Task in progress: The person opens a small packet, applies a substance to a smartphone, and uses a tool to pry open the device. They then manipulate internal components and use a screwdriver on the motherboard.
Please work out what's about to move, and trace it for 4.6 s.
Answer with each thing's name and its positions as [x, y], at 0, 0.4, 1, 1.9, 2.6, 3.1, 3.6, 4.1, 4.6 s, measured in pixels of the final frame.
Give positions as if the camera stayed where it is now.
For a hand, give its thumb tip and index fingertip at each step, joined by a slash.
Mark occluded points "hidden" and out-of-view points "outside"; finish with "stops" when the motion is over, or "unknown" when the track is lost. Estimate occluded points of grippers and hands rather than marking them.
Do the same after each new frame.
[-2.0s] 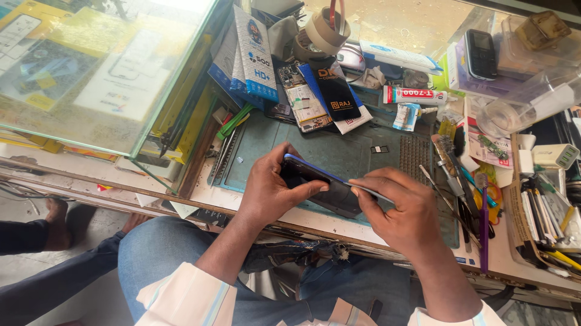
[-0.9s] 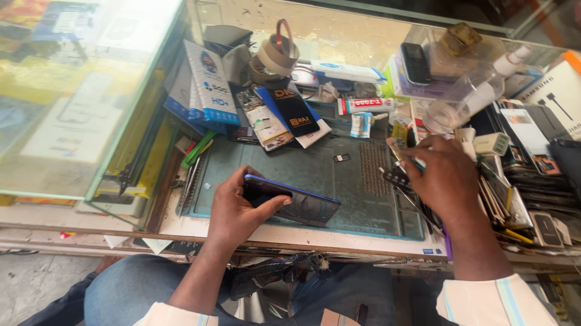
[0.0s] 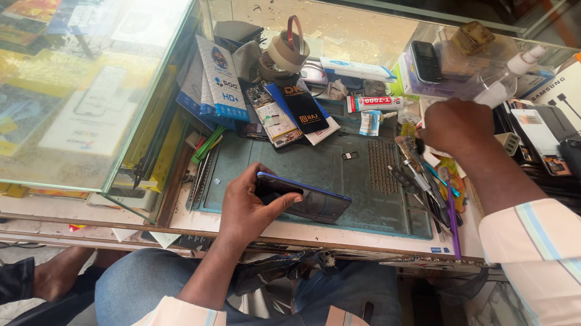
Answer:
black flat opening pick: [420, 144] [411, 150] [394, 161] [363, 201] [357, 201] [350, 204] [343, 201] stops
left hand: [299, 197]/[277, 185] [298, 199]/[274, 188] [298, 200]/[278, 188] [298, 202]/[277, 190] [301, 205]/[272, 196] [300, 205]/[272, 198] [300, 202]/[274, 193] [298, 201]/[272, 193] [300, 203]/[266, 198]
right hand: [422, 137]/[439, 132] [425, 140]/[435, 130] [392, 171]/[389, 157] [350, 209]/[348, 200] [348, 205]/[348, 196] [343, 206]/[341, 198] [337, 205]/[335, 197] [330, 207]/[329, 195] [332, 203]/[325, 188]

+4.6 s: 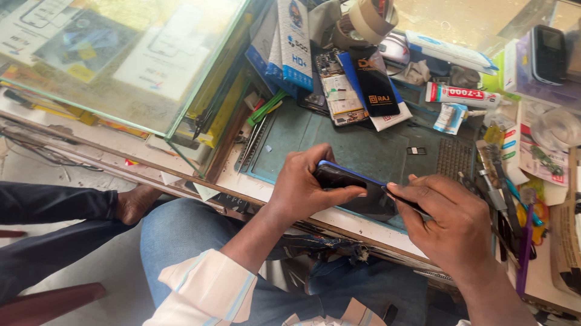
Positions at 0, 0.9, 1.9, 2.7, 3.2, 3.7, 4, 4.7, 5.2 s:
blue smartphone: [358, 187] [338, 181] [332, 173] [337, 169] [354, 177] [389, 175] [386, 177] [394, 185] [386, 184]
black flat opening pick: [406, 201] [355, 190] [342, 180] [335, 186] [377, 176] [438, 187] [430, 185] [410, 186] [382, 168]
left hand: [360, 192]/[324, 178] [356, 196]/[325, 177] [359, 189]/[330, 171] [363, 192]/[335, 174] [369, 185]/[356, 154] [420, 182]/[381, 165] [416, 183]/[386, 165] [429, 200]/[388, 174] [425, 199]/[388, 171]
right hand: [395, 200]/[394, 182] [356, 191]/[348, 170] [349, 189]/[344, 167] [352, 191]/[342, 167] [384, 174]/[379, 151] [425, 170]/[434, 162] [436, 179]/[433, 161] [446, 195]/[426, 169] [413, 184]/[400, 159]

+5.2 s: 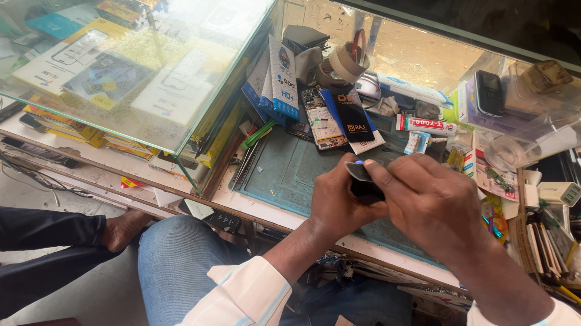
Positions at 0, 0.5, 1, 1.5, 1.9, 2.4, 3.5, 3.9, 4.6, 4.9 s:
blue smartphone: [365, 187] [384, 192] [380, 196] [385, 200] [376, 211] [370, 214] [344, 203] stops
black flat opening pick: [360, 172] [408, 179] [394, 186] [397, 191] [409, 215] [386, 214] [358, 211] [357, 210] [359, 213] [363, 222]
left hand: [397, 198]/[366, 177] [386, 210]/[378, 173] [388, 214]/[374, 176] [387, 223]/[383, 182] [368, 220]/[363, 198] [364, 221]/[363, 201] [346, 214]/[348, 200] [344, 215]/[346, 201] [344, 215]/[345, 204] [349, 217]/[346, 206]
right hand: [386, 185]/[374, 164] [407, 185]/[413, 179] [410, 190]/[402, 174] [417, 193]/[409, 177] [414, 220]/[412, 205] [410, 220]/[395, 203] [376, 210]/[361, 198] [372, 211]/[367, 201] [376, 214]/[371, 206] [383, 213]/[374, 208]

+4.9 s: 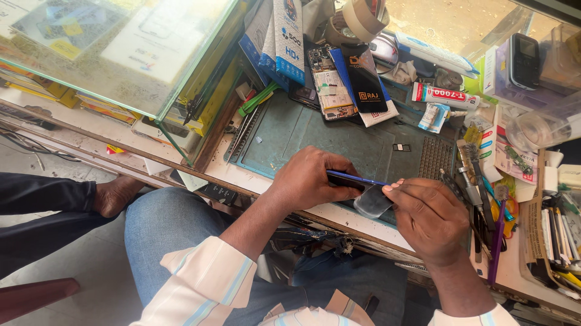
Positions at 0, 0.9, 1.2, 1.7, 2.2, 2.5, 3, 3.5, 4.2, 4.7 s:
blue smartphone: [353, 185] [343, 181] [341, 181] [354, 166] [365, 162] [365, 162] [369, 166] [374, 166] [387, 169] [386, 168]
black flat opening pick: [373, 202] [333, 183] [330, 181] [384, 172] [413, 151] [408, 157] [407, 167] [427, 172] [407, 188] [423, 186]
left hand: [358, 195]/[354, 183] [351, 195]/[351, 178] [348, 196]/[351, 178] [364, 177]/[355, 158] [373, 174]/[369, 143] [374, 170]/[370, 145] [385, 174]/[370, 154] [388, 175]/[372, 154] [388, 182]/[380, 165] [406, 179]/[393, 161]
right hand: [396, 193]/[388, 187] [356, 187]/[351, 176] [354, 187]/[350, 176] [380, 171]/[387, 161] [394, 148]/[402, 146] [398, 149]/[406, 141] [407, 159]/[410, 149] [406, 166]/[415, 152] [423, 175]/[419, 162] [440, 177]/[427, 156]

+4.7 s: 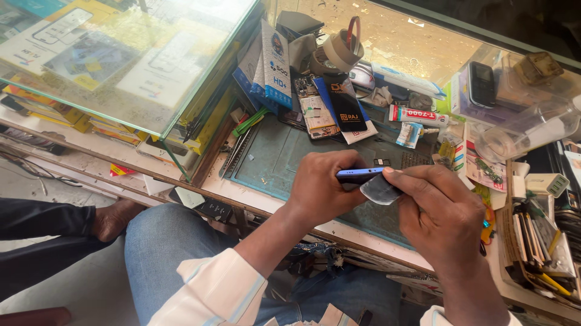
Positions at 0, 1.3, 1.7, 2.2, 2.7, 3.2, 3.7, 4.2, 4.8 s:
blue smartphone: [359, 179] [374, 176] [376, 180] [378, 176] [380, 172] [314, 178] [315, 181] [320, 175] [336, 174]
black flat opening pick: [381, 189] [380, 168] [374, 171] [347, 188] [464, 169] [432, 167] [424, 167] stops
left hand: [377, 188]/[364, 173] [393, 187]/[369, 155] [398, 192]/[372, 158] [401, 205]/[388, 179] [397, 191]/[378, 133] [303, 147]/[312, 125] [293, 152]/[317, 133] [296, 151]/[306, 127] [346, 191]/[315, 122]
right hand: [404, 185]/[389, 166] [398, 173]/[390, 157] [403, 179]/[379, 158] [371, 185]/[355, 175] [452, 174]/[469, 149] [430, 171]/[433, 152] [319, 230]/[333, 187] [327, 215]/[331, 176] [353, 211]/[343, 181]

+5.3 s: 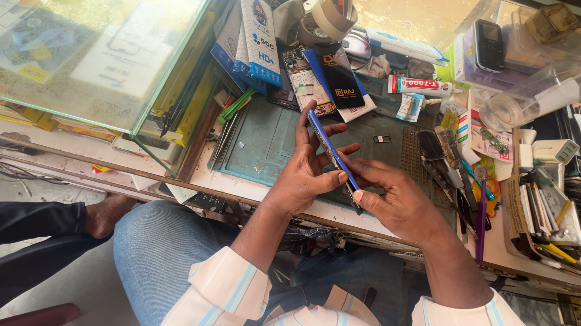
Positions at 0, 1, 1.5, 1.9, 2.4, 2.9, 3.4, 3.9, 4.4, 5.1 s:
blue smartphone: [334, 159] [333, 164] [332, 162] [332, 157] [332, 154] [333, 152] [335, 149] [342, 147] [333, 152] [330, 150]
left hand: [347, 177]/[311, 100] [347, 178]/[317, 101] [343, 171]/[312, 101] [338, 165]/[311, 104] [337, 169]/[299, 99] [336, 167]/[296, 101] [336, 163]/[292, 102] [339, 161]/[292, 101] [333, 167]/[295, 101] [332, 165]/[296, 102]
right hand: [356, 197]/[343, 163] [352, 206]/[340, 151] [351, 198]/[341, 154] [355, 187]/[342, 153] [359, 186]/[346, 147] [363, 184]/[347, 151] [367, 178]/[354, 152] [376, 169]/[355, 158] [371, 183]/[352, 147] [356, 189]/[347, 149]

